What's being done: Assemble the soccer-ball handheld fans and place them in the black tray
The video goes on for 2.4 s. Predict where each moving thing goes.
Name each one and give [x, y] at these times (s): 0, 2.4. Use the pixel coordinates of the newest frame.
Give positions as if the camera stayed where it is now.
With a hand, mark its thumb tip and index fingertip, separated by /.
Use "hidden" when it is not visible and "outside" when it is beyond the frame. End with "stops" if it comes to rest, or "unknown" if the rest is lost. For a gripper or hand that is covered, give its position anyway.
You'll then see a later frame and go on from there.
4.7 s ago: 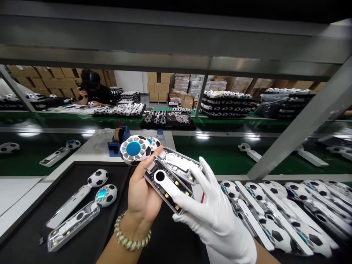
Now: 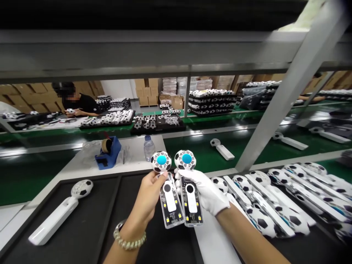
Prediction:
soccer-ball handheld fan: [189, 187] [169, 166]
soccer-ball handheld fan: [167, 189] [124, 181]
left hand: [168, 171]/[170, 170] [103, 158]/[119, 160]
right hand: [183, 167]/[177, 166] [134, 219]/[137, 192]

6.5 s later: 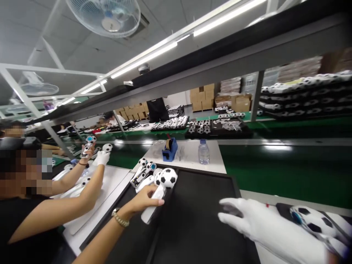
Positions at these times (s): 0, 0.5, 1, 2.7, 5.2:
soccer-ball handheld fan: [156, 183] [214, 170] [218, 185] [207, 177] [205, 175]
soccer-ball handheld fan: [159, 194] [256, 188] [246, 191] [236, 189] [238, 155]
left hand: [165, 200]/[163, 197] [219, 171]/[221, 166] [221, 171]/[227, 172] [225, 187]/[224, 174] [212, 171]/[204, 163]
right hand: [218, 211]/[217, 200] [248, 176]/[240, 173] [241, 172]/[233, 171] [227, 180]/[228, 173] [206, 195]/[204, 187]

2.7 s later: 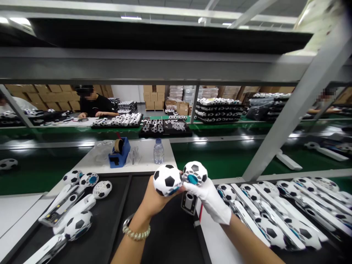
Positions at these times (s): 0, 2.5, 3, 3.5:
soccer-ball handheld fan: [168, 183] [130, 152] [185, 143] [216, 137]
soccer-ball handheld fan: [193, 187] [193, 154] stops
left hand: [185, 190]/[184, 175] [171, 173]/[162, 165] [147, 178]/[149, 167] unknown
right hand: [186, 180]/[185, 172] [165, 201]/[162, 191] unknown

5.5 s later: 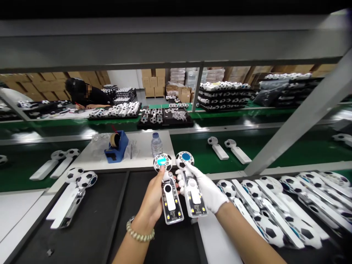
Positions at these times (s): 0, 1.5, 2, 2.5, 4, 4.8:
soccer-ball handheld fan: [168, 189] [133, 176] [168, 157] [244, 147] stops
soccer-ball handheld fan: [191, 185] [192, 152] [263, 145] stops
soccer-ball handheld fan: [65, 194] [65, 194] [65, 194] [65, 194] [148, 196] [177, 190]
soccer-ball handheld fan: [76, 200] [76, 200] [76, 200] [76, 200] [128, 216] [200, 187]
left hand: [165, 168]/[175, 176] [165, 181]/[164, 170] [178, 177]/[170, 162] [193, 193]/[195, 185] [141, 211]/[146, 197] [176, 170]/[181, 173]
right hand: [185, 168]/[178, 168] [188, 156]/[189, 152] [174, 157]/[173, 161] [180, 173]/[178, 172] [178, 201]/[166, 183] [194, 170]/[186, 169]

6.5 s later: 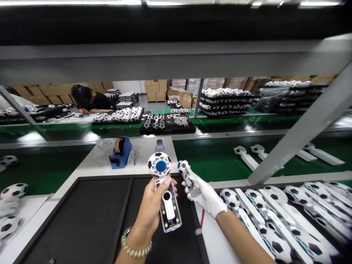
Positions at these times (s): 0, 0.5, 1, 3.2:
soccer-ball handheld fan: [166, 192] [161, 212] [166, 189] [203, 218]
soccer-ball handheld fan: [189, 178] [202, 161] [207, 164] [207, 164]
left hand: [170, 179]/[172, 177] [184, 200]/[180, 185] [176, 190]/[175, 181] [115, 154]/[113, 153]
right hand: [190, 176]/[186, 174] [198, 172]/[202, 158] [175, 199]/[178, 165] [189, 200]/[183, 201]

